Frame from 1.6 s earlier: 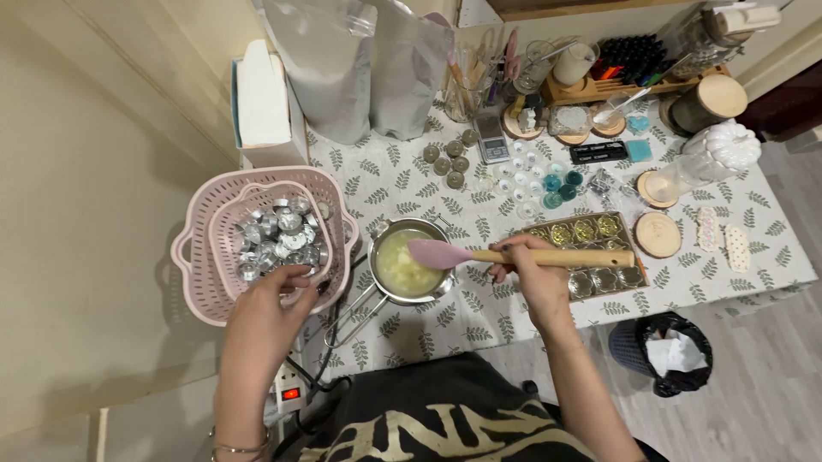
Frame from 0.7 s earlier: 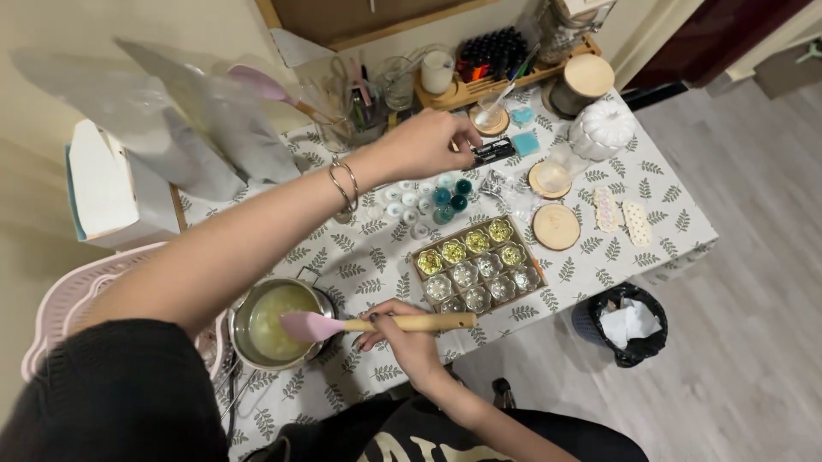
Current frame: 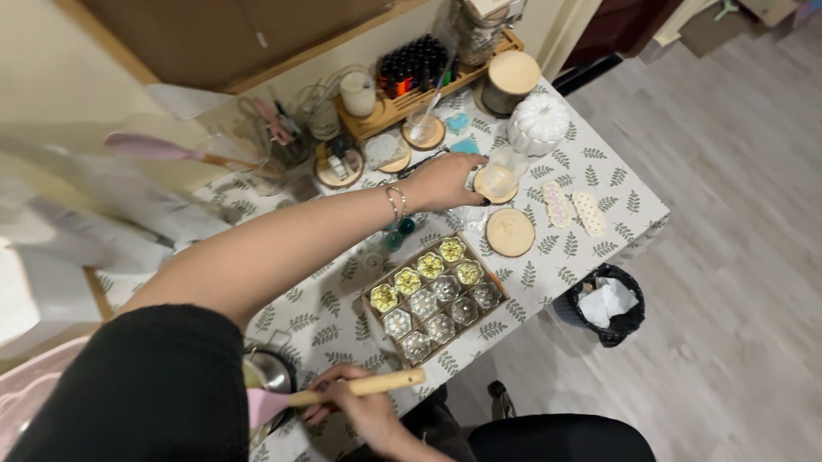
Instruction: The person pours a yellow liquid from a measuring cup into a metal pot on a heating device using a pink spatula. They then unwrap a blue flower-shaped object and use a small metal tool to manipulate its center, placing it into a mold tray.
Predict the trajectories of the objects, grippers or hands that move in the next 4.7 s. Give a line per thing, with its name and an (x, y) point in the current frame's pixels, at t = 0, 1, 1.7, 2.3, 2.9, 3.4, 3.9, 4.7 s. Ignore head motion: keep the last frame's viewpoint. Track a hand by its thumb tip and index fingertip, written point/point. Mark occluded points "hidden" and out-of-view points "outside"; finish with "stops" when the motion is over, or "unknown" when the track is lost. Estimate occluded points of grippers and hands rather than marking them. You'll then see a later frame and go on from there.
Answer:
pink spatula with wooden handle: (327, 395) (339, 390) (317, 392) (316, 372) outside outside outside outside
clear plastic measuring cup: (503, 172) (499, 144) outside outside outside outside outside outside
left hand: (480, 203)/(483, 158) (503, 174)/(493, 124) outside outside outside outside outside outside
right hand: (329, 388)/(318, 388) (324, 391)/(317, 391) (329, 375)/(314, 383) (325, 371)/(310, 363) outside outside outside outside

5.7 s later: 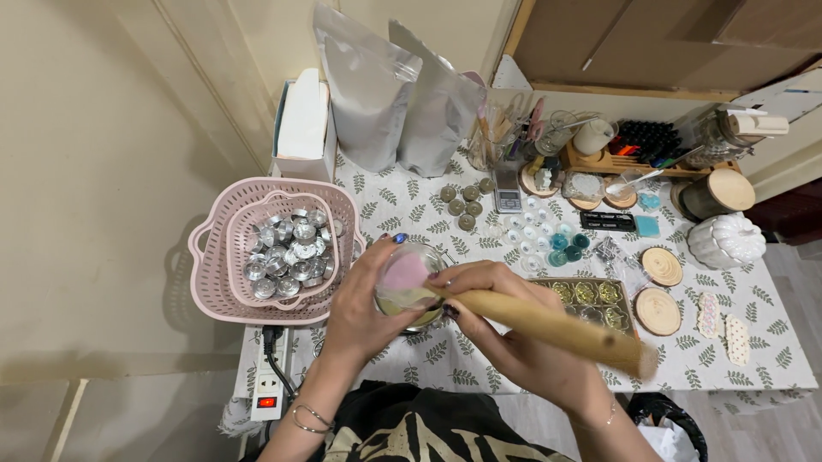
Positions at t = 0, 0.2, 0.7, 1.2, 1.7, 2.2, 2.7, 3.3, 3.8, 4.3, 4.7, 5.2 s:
pink spatula with wooden handle: (488, 304) (484, 311) (493, 317) (466, 338) (477, 325) (490, 283) (501, 281) (499, 287) (511, 292) (511, 287) (495, 297) (495, 286)
clear plastic measuring cup: (407, 278) (411, 273) (407, 274) (408, 273) (412, 266) (409, 272) (426, 280) (427, 279) (421, 281) (419, 278) (412, 276) (408, 278)
left hand: (426, 305)/(397, 243) (429, 300)/(394, 242) (422, 296)/(385, 246) (420, 297)/(383, 248) (429, 292)/(384, 241) (433, 299)/(386, 244) (449, 314)/(409, 252) (447, 314)/(408, 249) (444, 316)/(404, 250) (440, 313)/(400, 245) stops
right hand: (452, 309)/(452, 291) (449, 311)/(456, 294) (454, 311)/(461, 293) (430, 315)/(438, 305) (441, 317)/(444, 300) (458, 298)/(459, 277) (470, 296)/(471, 276) (468, 301)/(470, 282) (478, 302)/(478, 281) (470, 294)/(472, 274) (454, 306)/(453, 286) (449, 291)/(468, 271)

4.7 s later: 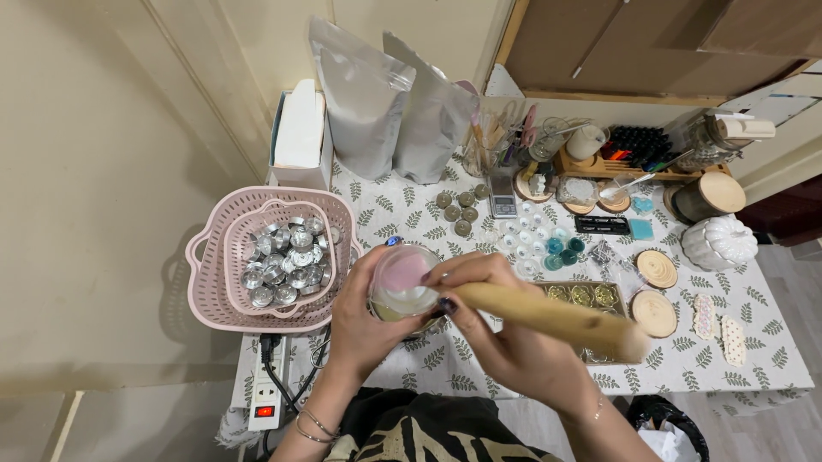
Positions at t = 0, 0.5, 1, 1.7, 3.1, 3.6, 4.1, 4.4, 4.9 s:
pink spatula with wooden handle: (485, 296) (485, 286) (517, 280) (518, 273) (475, 288) (479, 313) (485, 310) (474, 292) (467, 276)
left hand: (432, 312)/(392, 249) (431, 314)/(381, 250) (427, 308)/(374, 251) (426, 308)/(376, 249) (427, 316)/(384, 256) (430, 321)/(384, 261) (431, 317)/(386, 259) (425, 307)/(384, 251) (431, 318)/(401, 257)
right hand: (446, 307)/(444, 287) (441, 292)/(459, 272) (461, 270)/(483, 269) (456, 264)/(480, 262) (441, 302)/(446, 284) (446, 317)/(447, 301) (452, 317)/(453, 303) (446, 302)/(452, 286) (448, 285)/(452, 274)

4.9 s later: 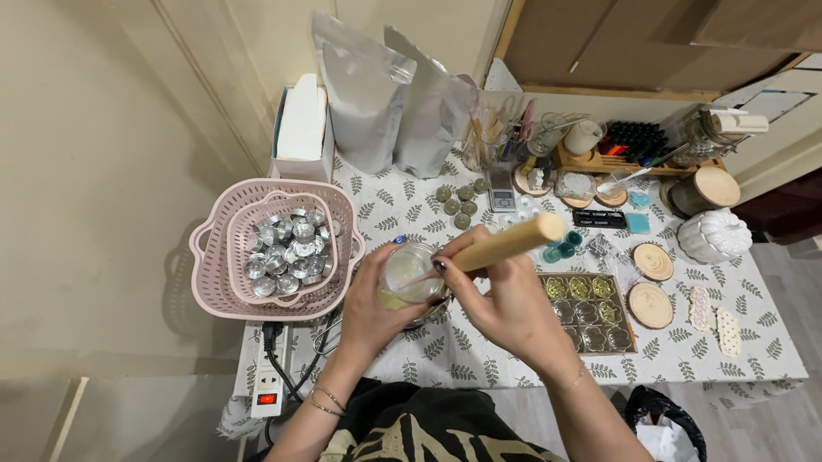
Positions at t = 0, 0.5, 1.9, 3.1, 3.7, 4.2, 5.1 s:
pink spatula with wooden handle: (462, 261) (471, 246) (561, 260) (549, 292) (542, 284) (536, 292) (527, 292)
clear plastic measuring cup: (414, 272) (403, 255) (379, 265) (376, 274) (368, 267) (349, 265) (349, 271)
left hand: (429, 306)/(399, 246) (421, 283)/(388, 224) (400, 292)/(363, 237) (344, 257)/(362, 269) (343, 255)/(348, 243) (331, 263)/(317, 239) (336, 272)/(317, 246)
right hand: (444, 269)/(448, 259) (443, 253)/(443, 240) (606, 255)/(594, 259) (576, 286)/(568, 290) (551, 283)/(548, 272) (550, 292)/(546, 278) (553, 285)/(545, 289)

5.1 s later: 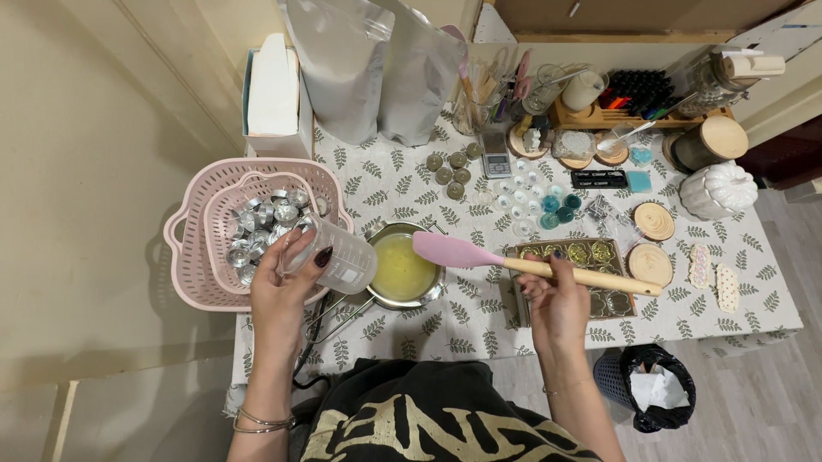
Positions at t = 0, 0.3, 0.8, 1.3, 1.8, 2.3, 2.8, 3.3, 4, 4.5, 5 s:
pink spatula with wooden handle: (529, 267) (523, 267) (521, 264) (644, 267) (644, 186) (599, 143) (492, 112) (419, 118) (426, 114) stops
clear plastic measuring cup: (334, 257) (333, 256) (335, 262) (458, 251) (572, 255) (551, 217) (479, 179) (413, 166) (414, 154) (419, 157) (422, 155)
left hand: (318, 260)/(297, 230) (318, 262)/(296, 231) (306, 260)/(296, 231) (468, 290)/(444, 218) (583, 289)/(564, 224) (563, 247)/(535, 193) (481, 206)/(462, 156) (415, 186)/(399, 144) (419, 184)/(389, 130) (380, 175)/(363, 156) (416, 165)/(396, 126)
right hand: (558, 258)/(548, 263) (553, 260)/(538, 263) (560, 253)/(535, 259) (711, 264)/(687, 263) (628, 198)/(618, 193) (594, 154)/(584, 143) (493, 115)/(485, 109) (417, 121)/(417, 109) (425, 117)/(427, 106) (416, 114)/(418, 108) (419, 108)/(421, 101)

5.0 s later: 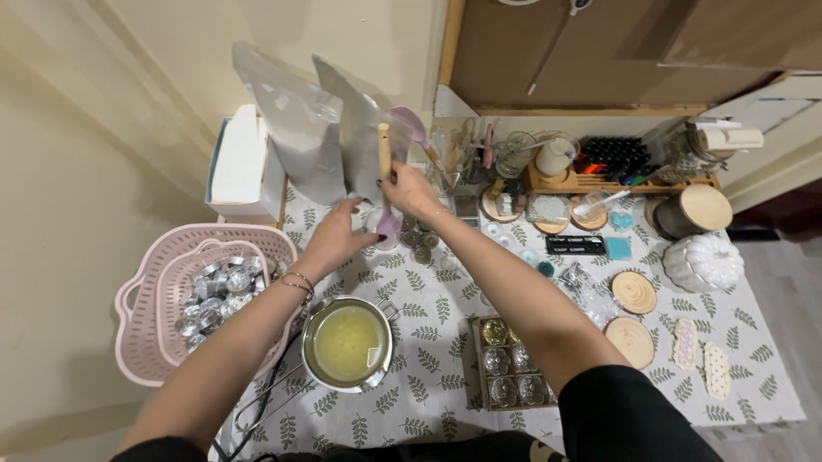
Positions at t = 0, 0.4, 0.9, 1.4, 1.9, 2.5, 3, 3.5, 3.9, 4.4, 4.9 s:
pink spatula with wooden handle: (385, 184) (392, 191) (376, 179) (365, 180) (343, 165) (346, 162) (363, 179) (366, 177) (376, 178) (375, 180) (362, 179)
clear plastic measuring cup: (383, 228) (387, 229) (390, 226) (385, 229) (368, 212) (356, 217) (373, 227) stops
round wooden slice coaster: (631, 341) (631, 341) (631, 343) (639, 348) (503, 277) (369, 258) (380, 256) stops
left hand: (375, 240)/(357, 200) (397, 202)/(388, 186) (399, 235)/(379, 197) (399, 247)/(368, 200) (384, 223)/(354, 191) (371, 233)/(343, 198) (384, 248)/(363, 210) (380, 252)/(361, 208) (383, 254)/(361, 215) (380, 246)/(363, 200) (378, 249)/(359, 208)
right hand: (382, 182)/(386, 174) (405, 191)/(417, 172) (617, 354)/(653, 326) (615, 364)/(672, 341) (491, 299)/(520, 251) (373, 274)/(381, 220) (367, 196)/(374, 181) (368, 195)/(370, 188) (373, 194)/(376, 187) (373, 199)/(377, 191) (364, 197)/(364, 190)

